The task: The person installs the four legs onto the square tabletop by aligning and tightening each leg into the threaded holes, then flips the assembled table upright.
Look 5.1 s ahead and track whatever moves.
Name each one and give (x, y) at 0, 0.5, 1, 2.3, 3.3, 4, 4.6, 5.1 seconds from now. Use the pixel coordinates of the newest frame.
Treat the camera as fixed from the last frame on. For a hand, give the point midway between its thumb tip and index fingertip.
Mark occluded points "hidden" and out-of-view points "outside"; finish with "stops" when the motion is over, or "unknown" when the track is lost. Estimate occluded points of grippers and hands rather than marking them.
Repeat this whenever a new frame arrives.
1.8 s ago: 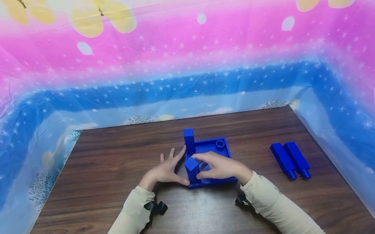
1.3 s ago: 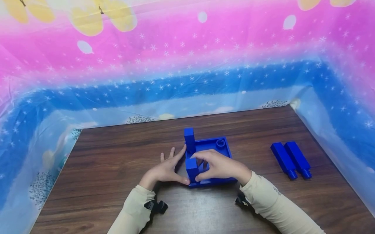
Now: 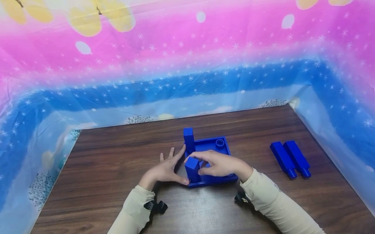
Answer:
right hand: (188, 164) (190, 168) (188, 167) (186, 171) (187, 167) (188, 171) stops

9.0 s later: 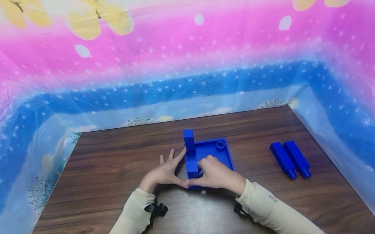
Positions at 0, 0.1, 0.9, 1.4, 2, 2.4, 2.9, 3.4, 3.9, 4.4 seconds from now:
blue square table leg: (282, 159) (282, 159) (282, 159) (280, 162) (260, 152) (237, 128) (222, 129) (222, 135) stops
right hand: (192, 177) (192, 178) (220, 148) (263, 149) (249, 143) (227, 122) (214, 126) (212, 133) stops

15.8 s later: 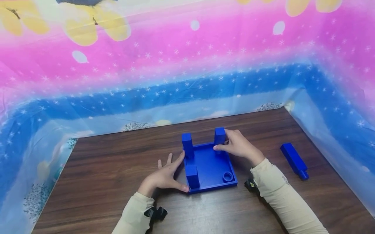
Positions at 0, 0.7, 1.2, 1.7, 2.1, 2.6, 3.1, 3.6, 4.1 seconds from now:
blue square table leg: (294, 161) (294, 161) (294, 161) (295, 161) (279, 150) (256, 145) (233, 152) (230, 164) (229, 169)
right hand: (212, 144) (213, 139) (261, 135) (283, 157) (267, 146) (243, 141) (224, 148) (220, 155) (220, 167)

